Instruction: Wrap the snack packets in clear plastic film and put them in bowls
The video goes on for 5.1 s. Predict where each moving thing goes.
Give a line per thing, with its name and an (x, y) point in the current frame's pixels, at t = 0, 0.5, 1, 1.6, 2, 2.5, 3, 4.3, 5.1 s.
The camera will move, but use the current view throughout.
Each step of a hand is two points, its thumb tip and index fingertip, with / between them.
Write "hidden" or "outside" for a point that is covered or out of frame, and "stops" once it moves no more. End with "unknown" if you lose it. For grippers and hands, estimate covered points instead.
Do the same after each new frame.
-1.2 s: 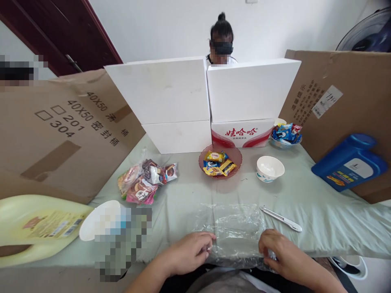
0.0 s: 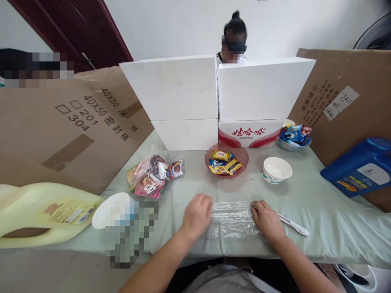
clear plastic film: (231, 220) (233, 221) (233, 221) (236, 219) (240, 217) (239, 218) (241, 221) (237, 209) (238, 209)
white utility knife: (291, 224) (291, 224) (291, 224) (297, 227) (305, 223) stops
left hand: (211, 207)/(213, 207) (234, 241)/(240, 223) (206, 204)/(209, 204) (229, 219)/(230, 210) (236, 235)/(241, 212) (210, 240)/(215, 216) (205, 229)/(211, 230) (209, 202)/(212, 201) (241, 237)/(242, 209)
right hand: (253, 207)/(252, 206) (262, 207)/(259, 204) (264, 209)/(262, 204) (265, 208)/(263, 203) (256, 214)/(253, 203) (266, 246)/(264, 215) (279, 254)/(274, 248) (267, 205)/(268, 208) (241, 229)/(240, 204)

